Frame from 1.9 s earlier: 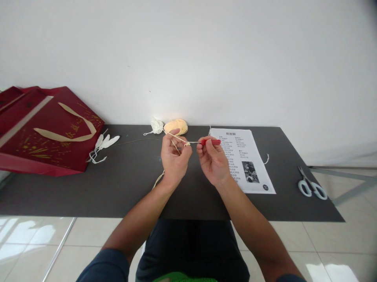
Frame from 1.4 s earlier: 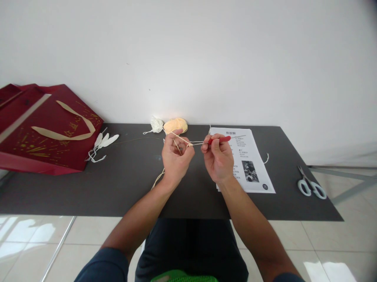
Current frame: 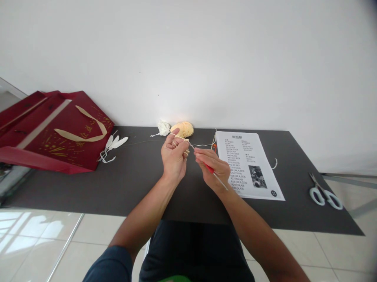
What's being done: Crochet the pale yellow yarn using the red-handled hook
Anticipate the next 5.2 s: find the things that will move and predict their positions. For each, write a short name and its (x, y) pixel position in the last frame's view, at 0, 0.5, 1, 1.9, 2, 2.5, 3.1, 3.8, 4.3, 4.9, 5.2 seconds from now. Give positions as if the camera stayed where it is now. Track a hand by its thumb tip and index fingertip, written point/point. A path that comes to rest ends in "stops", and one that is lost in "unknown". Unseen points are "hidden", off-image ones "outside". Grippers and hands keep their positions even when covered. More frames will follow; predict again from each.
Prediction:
red-handled crochet hook: (207, 166) (211, 159) (223, 151) (224, 147) (228, 144) (225, 142) (224, 144) (229, 145) (228, 143) (220, 145) (219, 145)
pale yellow working yarn with stitches: (186, 140) (188, 142) (195, 146) (197, 149) (199, 151) (203, 154) (200, 151) (199, 151) (201, 149) (200, 149) (198, 149)
left hand: (191, 140)/(179, 130) (193, 142)/(181, 127) (200, 148)/(190, 132) (199, 151)/(193, 132) (201, 153)/(197, 133) (205, 158)/(203, 146) (202, 153)/(198, 149) stops
right hand: (196, 162)/(195, 156) (201, 157)/(202, 152) (213, 149)/(213, 149) (214, 147)/(212, 147) (218, 144)/(216, 145) (220, 140)/(220, 143) (219, 140)/(219, 143) (223, 143)/(223, 145) (222, 140)/(222, 143) (217, 140)/(214, 142) (216, 140)/(214, 142)

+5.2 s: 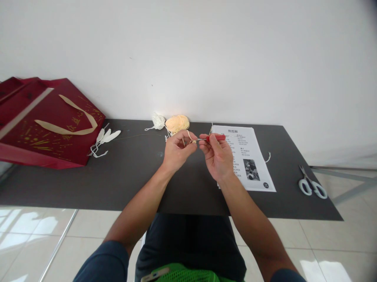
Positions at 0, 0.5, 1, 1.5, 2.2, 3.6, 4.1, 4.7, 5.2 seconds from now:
red-handled crochet hook: (215, 138) (216, 137) (214, 139) (209, 143) (212, 140) (227, 137) (225, 141) (225, 143) (223, 144)
pale yellow working yarn with stitches: (194, 142) (192, 138) (192, 137) (192, 137) (192, 136) (187, 138) (190, 137) stops
left hand: (197, 144)/(195, 140) (197, 140)/(187, 118) (196, 138)/(188, 121) (196, 138)/(185, 119) (196, 137)/(189, 123) (191, 139)/(186, 123) stops
right hand: (212, 133)/(210, 136) (211, 133)/(210, 135) (208, 134)/(208, 137) (203, 138)/(204, 138) (207, 138)/(207, 137) (220, 136)/(223, 137) (218, 139)/(221, 139) (215, 143)/(219, 141) (213, 144)/(219, 141)

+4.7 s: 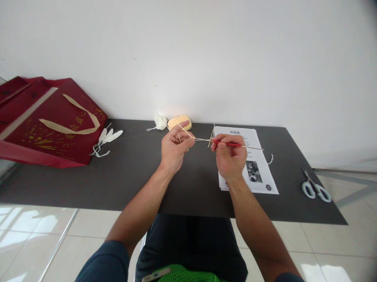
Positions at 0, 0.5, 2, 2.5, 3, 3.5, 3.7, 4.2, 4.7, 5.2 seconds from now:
red-handled crochet hook: (229, 144) (227, 145) (224, 140) (224, 141) (223, 142) (223, 142) (224, 142) (218, 143) (220, 142) (222, 145)
left hand: (196, 139)/(190, 122) (196, 139)/(190, 122) (197, 139)/(183, 118) (195, 137)/(181, 118) (193, 137)/(180, 120) (194, 138)/(184, 121) (194, 138)/(183, 122) (194, 137)/(177, 118) (192, 137)/(175, 117) (190, 140)/(177, 121)
right hand: (218, 144)/(223, 142) (217, 145)/(222, 142) (220, 138)/(221, 138) (218, 141)/(221, 140) (217, 141)/(219, 141) (219, 140)/(220, 140) (219, 141)/(221, 140) (213, 143)/(214, 139) (217, 139)/(216, 139) (214, 144)/(216, 142)

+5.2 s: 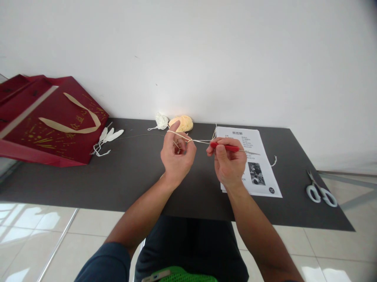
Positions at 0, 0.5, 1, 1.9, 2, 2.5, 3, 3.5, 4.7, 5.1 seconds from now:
red-handled crochet hook: (226, 146) (219, 154) (220, 144) (230, 146) (231, 146) (230, 148) (213, 159) (211, 159) (206, 147) (205, 148)
left hand: (192, 141)/(179, 121) (191, 139)/(177, 121) (196, 139)/(175, 118) (201, 140)/(177, 118) (201, 140)/(178, 118) (199, 141)/(180, 120) (195, 136)/(177, 122) (195, 137)/(176, 122) (192, 136)/(186, 131) (192, 136)/(185, 127)
right hand: (217, 146)/(219, 143) (209, 154)/(212, 150) (217, 143)/(216, 141) (223, 145)/(226, 144) (223, 145)/(226, 143) (219, 146)/(223, 146) (205, 156)/(204, 152) (203, 157)/(202, 151) (185, 153)/(185, 152) (186, 161)/(189, 163)

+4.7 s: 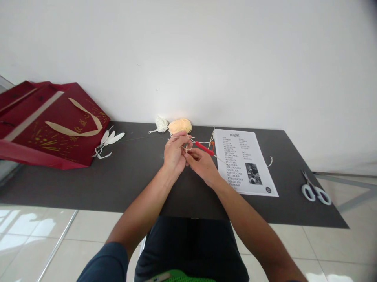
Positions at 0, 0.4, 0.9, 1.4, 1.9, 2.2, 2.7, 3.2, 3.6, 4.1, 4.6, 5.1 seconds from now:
red-handled crochet hook: (204, 148) (203, 149) (204, 150) (212, 151) (208, 156) (208, 156) (215, 148) (219, 149) (213, 155) (212, 157) (213, 156) (215, 152)
pale yellow working yarn with stitches: (187, 145) (187, 146) (188, 140) (191, 139) (190, 138) (189, 138) (191, 140) (195, 145) (194, 143) (193, 141) (189, 140) (190, 141)
left hand: (190, 137)/(184, 133) (190, 137)/(184, 129) (191, 138)/(184, 129) (196, 140)/(192, 136) (191, 138)/(183, 126) (192, 137)/(183, 126) (197, 143)/(185, 123) (199, 149)/(195, 131) (198, 144)/(190, 133) (197, 141)/(188, 129) (193, 140)/(182, 126) (195, 143)/(187, 127)
right hand: (184, 154)/(183, 153) (185, 162)/(187, 163) (193, 151)/(198, 146) (204, 145)/(204, 143) (198, 153)/(198, 147) (199, 152)/(198, 147) (205, 147)/(208, 145) (208, 148)/(211, 147) (204, 152)/(202, 151) (201, 154)/(203, 151) (201, 154)/(205, 151) (203, 150)/(208, 148)

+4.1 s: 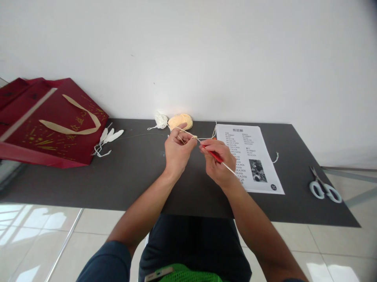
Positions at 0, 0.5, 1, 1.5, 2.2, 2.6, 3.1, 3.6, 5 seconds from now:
red-handled crochet hook: (214, 155) (215, 153) (218, 149) (212, 156) (214, 150) (205, 155) (213, 145) (213, 146) (230, 136)
pale yellow working yarn with stitches: (194, 137) (190, 136) (191, 137) (189, 136) (195, 146) (193, 144) (196, 140) (195, 141) (199, 147)
left hand: (198, 137)/(188, 124) (194, 136)/(182, 122) (196, 140)/(188, 122) (195, 137)/(185, 120) (199, 152)/(197, 134) (198, 148)/(195, 136) (198, 145)/(200, 145) (196, 143)/(198, 137) (203, 151)/(204, 125)
right hand: (203, 152)/(205, 148) (202, 152)/(207, 148) (204, 147)/(210, 145) (200, 152)/(200, 148) (205, 150)/(207, 148) (201, 155)/(196, 154) (204, 147)/(207, 142) (204, 148)/(207, 142) (221, 137)/(226, 137)

